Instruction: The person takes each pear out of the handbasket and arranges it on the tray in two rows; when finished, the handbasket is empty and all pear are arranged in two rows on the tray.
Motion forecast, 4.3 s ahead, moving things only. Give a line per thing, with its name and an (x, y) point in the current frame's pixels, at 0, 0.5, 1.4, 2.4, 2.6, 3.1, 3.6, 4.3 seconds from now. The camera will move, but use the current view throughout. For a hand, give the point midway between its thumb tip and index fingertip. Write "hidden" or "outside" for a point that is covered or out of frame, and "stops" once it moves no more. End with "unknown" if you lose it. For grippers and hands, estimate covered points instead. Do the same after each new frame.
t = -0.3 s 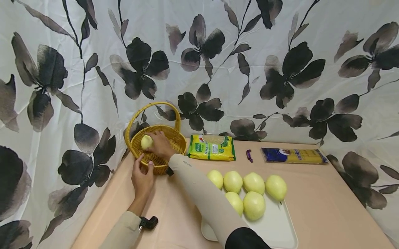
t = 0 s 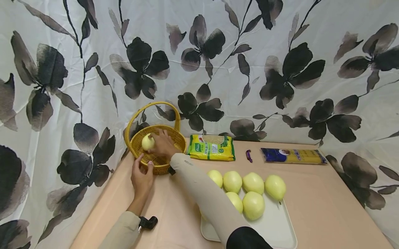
pale yellow-green pear: (148, 142) (149, 144) (161, 153) (170, 148) (177, 151) (201, 158) (225, 167) (264, 184)
right hand: (146, 144) (147, 144) (154, 153) (162, 149) (170, 151) (194, 159) (220, 167) (261, 184)

